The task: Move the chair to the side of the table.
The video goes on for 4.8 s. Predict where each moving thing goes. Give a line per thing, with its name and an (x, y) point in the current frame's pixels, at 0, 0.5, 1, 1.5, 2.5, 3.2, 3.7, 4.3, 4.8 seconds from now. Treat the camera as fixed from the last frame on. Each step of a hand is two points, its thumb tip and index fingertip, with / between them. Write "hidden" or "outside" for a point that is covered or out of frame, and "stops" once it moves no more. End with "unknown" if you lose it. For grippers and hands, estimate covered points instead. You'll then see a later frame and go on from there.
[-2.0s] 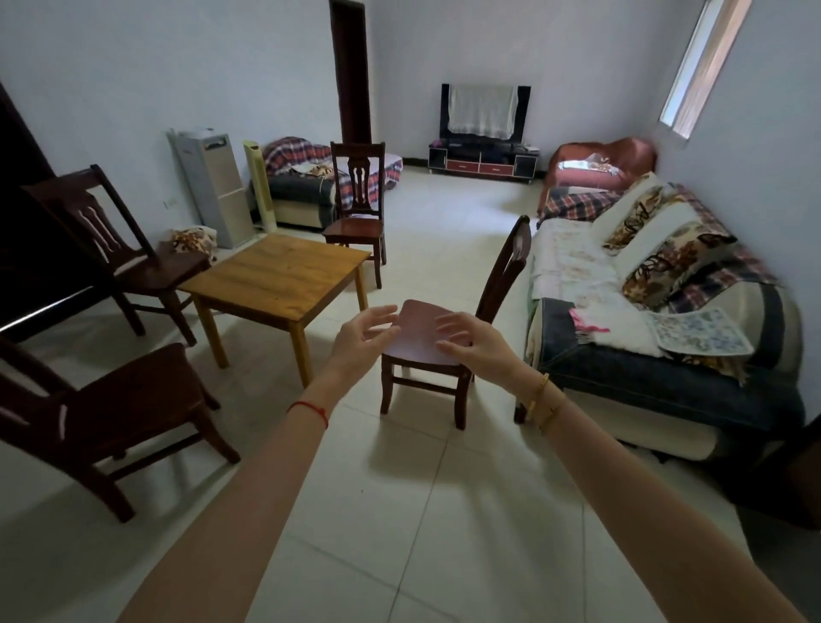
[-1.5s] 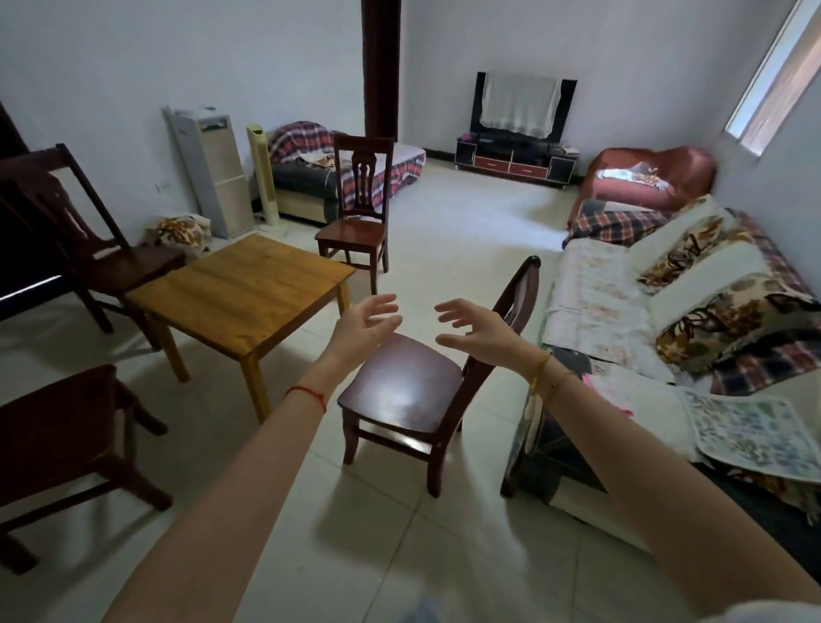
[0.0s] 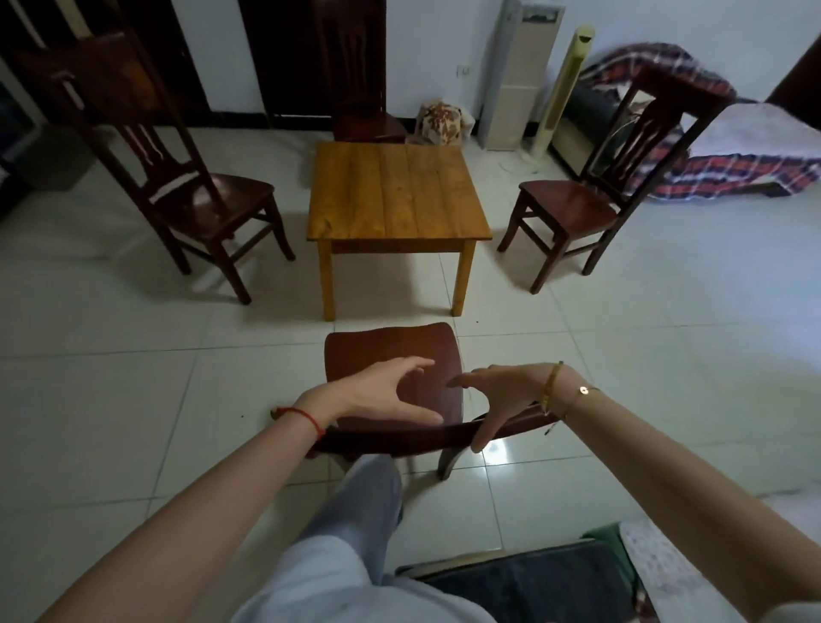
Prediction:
dark red wooden chair: (398, 411) (405, 403) (404, 393) (404, 329) (410, 314) stops
left hand: (442, 419)/(434, 361) (394, 467)/(410, 413) (373, 429)/(384, 419) (373, 323)/(388, 313) (423, 273)/(416, 224) (550, 132)/(549, 88) (728, 110)/(722, 76) (817, 103)/(807, 75) (800, 68)/(788, 48)
right hand: (472, 448)/(449, 377) (481, 447)/(468, 426) (475, 411)/(467, 408) (459, 309)/(451, 307) (441, 282)/(437, 247) (593, 132)/(597, 103) (763, 110)/(775, 82) outside (815, 75)/(808, 56)

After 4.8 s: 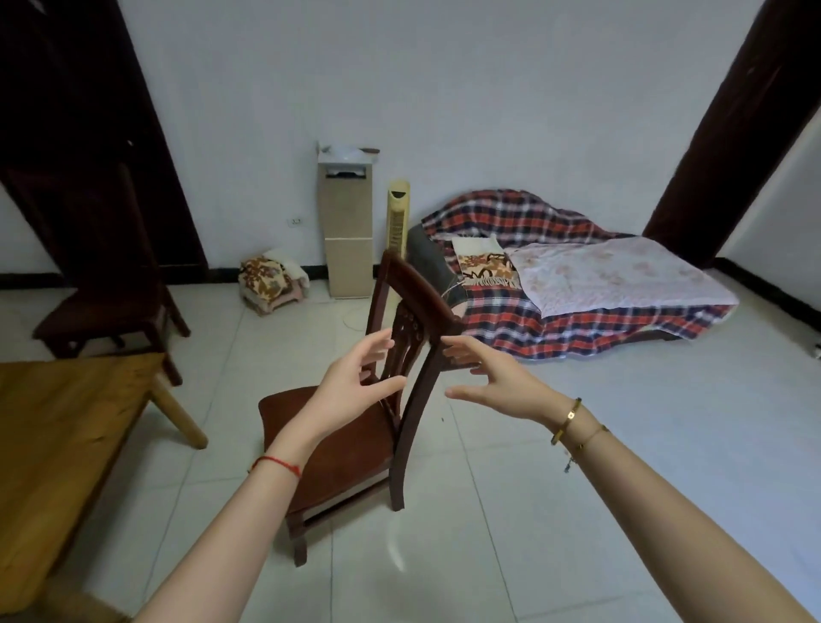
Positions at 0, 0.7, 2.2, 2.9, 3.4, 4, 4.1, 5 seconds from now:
dark red wooden chair: (369, 421) (369, 421) (369, 421) (339, 419) (313, 426) (248, 438) (245, 439) (249, 454)
left hand: (405, 378)/(393, 328) (422, 294)/(405, 284) (446, 291)/(415, 289) (435, 315)/(428, 320) (418, 317)/(412, 320) (336, 333)/(329, 337) (330, 332)/(323, 337) (340, 232)/(305, 232)
right hand: (443, 389)/(442, 339) (456, 287)/(438, 279) (436, 277)/(410, 278) (417, 289)/(408, 293) (401, 286)/(385, 292) (331, 299)/(310, 302) (326, 299)/(305, 304) (343, 219)/(317, 221)

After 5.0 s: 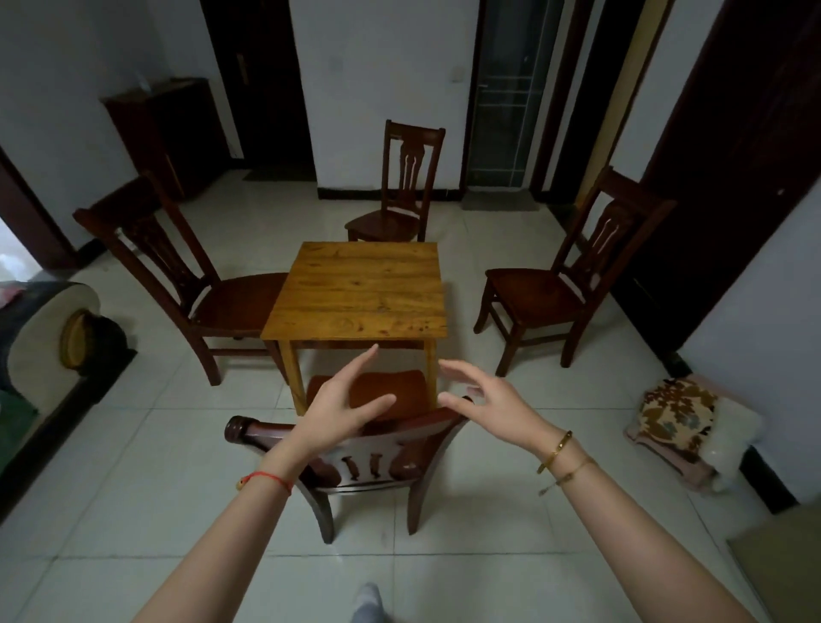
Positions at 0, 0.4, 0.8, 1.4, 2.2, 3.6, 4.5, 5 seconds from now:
left hand: (394, 399)/(377, 345) (528, 327)/(508, 275) (603, 277)/(590, 237) (675, 219)/(654, 195) (649, 166)/(624, 152) (646, 150)/(616, 151) (652, 159)/(635, 158) (659, 177)/(640, 176)
right hand: (436, 398)/(437, 362) (578, 331)/(580, 293) (641, 286)/(649, 258) (693, 228)/(687, 209) (654, 170)/(643, 156) (632, 167)/(610, 159) (641, 158)/(621, 156) (652, 171)/(632, 170)

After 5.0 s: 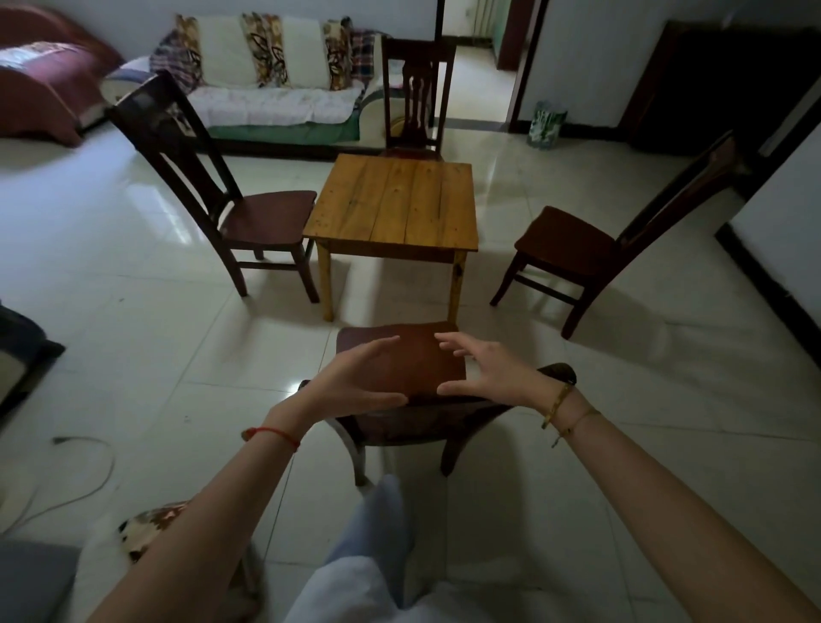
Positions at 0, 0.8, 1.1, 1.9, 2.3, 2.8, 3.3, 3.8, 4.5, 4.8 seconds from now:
dark red wooden chair: (408, 396) (412, 389) (412, 387) (390, 332) (395, 315) (387, 316) (505, 270) stops
left hand: (405, 398)/(399, 339) (392, 403)/(378, 395) (389, 405)/(372, 398) (352, 318)/(350, 310) (353, 290)/(353, 280) (339, 287)/(342, 283) (358, 255)/(355, 211) (453, 211)/(440, 162) (639, 145)/(638, 111) (693, 135)/(688, 107)
right hand: (436, 389)/(437, 335) (456, 410)/(454, 395) (459, 409)/(458, 394) (416, 325)/(414, 305) (407, 298)/(413, 286) (394, 297)/(403, 288) (397, 269)/(402, 254) (497, 229)/(505, 196) (668, 174)/(684, 147) (728, 159)/(737, 140)

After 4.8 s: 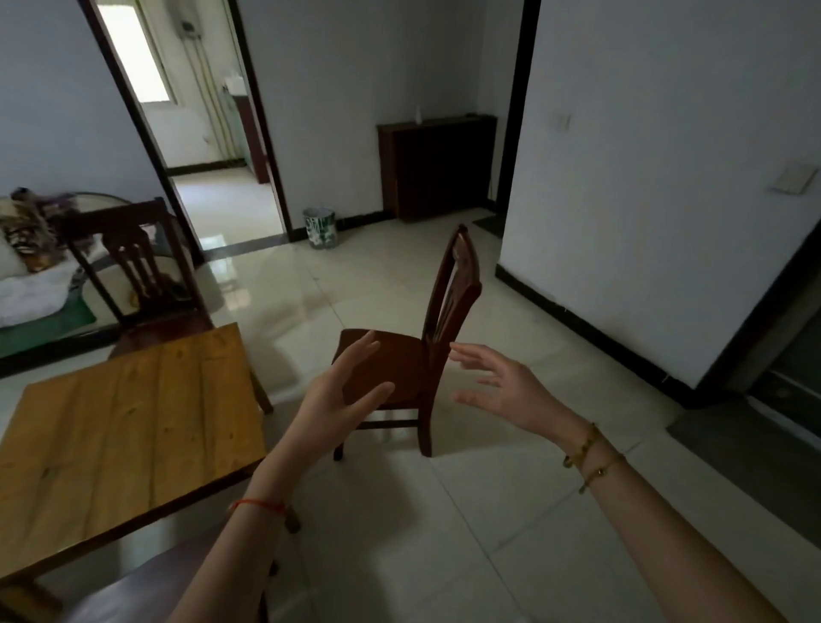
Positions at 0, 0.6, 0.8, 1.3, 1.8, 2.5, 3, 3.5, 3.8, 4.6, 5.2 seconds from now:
dark red wooden chair: (408, 360) (408, 360) (408, 360) (408, 360) (408, 360) (408, 360) (396, 358) (390, 359) (370, 360) (355, 370) (348, 369)
left hand: (393, 385)/(375, 330) (485, 250)/(458, 229) (485, 228)/(457, 216) (459, 200)/(434, 192) (466, 201)/(441, 195) (484, 235)/(453, 233) (477, 274)/(462, 272) (468, 273)/(460, 274) (447, 268)/(442, 270) (419, 262)/(417, 266) (426, 255)/(394, 249)
right hand: (452, 394)/(451, 345) (506, 255)/(491, 232) (500, 237)/(484, 218) (467, 206)/(448, 194) (465, 207)/(442, 201) (482, 235)/(456, 234) (476, 258)/(463, 262) (461, 256)/(458, 260) (431, 248)/(430, 251) (406, 249)/(403, 254) (408, 238)/(393, 241)

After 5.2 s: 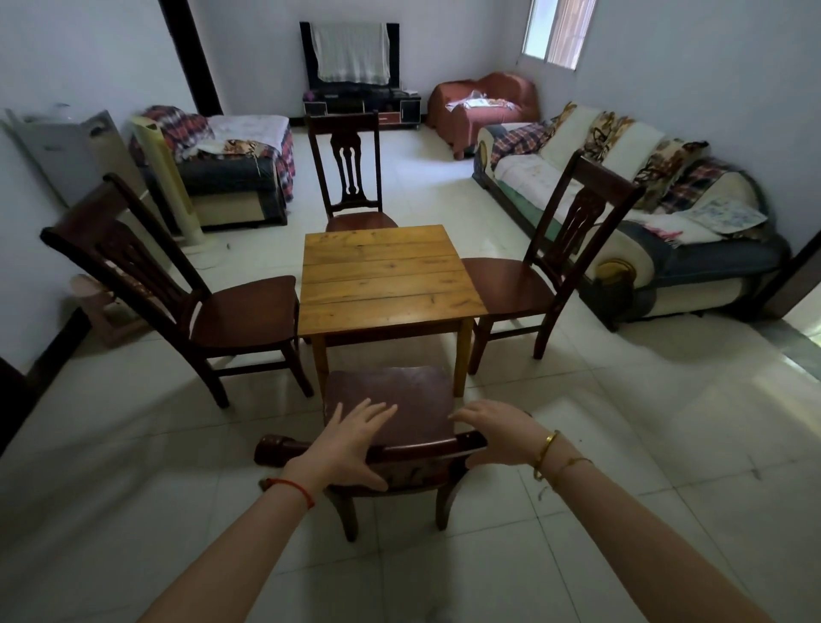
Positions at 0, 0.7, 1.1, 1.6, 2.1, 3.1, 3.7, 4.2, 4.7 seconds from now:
left hand: (390, 481)/(396, 400) (538, 325)/(522, 282) (703, 264)/(675, 234) (724, 206)/(695, 186) (667, 157)/(649, 139) (630, 148)/(612, 144) (628, 164)/(618, 160) (625, 177)/(618, 176) (623, 180)/(626, 185)
right hand: (464, 458)/(448, 416) (586, 337)/(564, 319) (764, 284)/(719, 269) (736, 213)/(718, 197) (685, 151)/(670, 142) (615, 142)/(598, 139) (603, 150)/(587, 148) (593, 158)/(579, 156) (572, 159)/(571, 162)

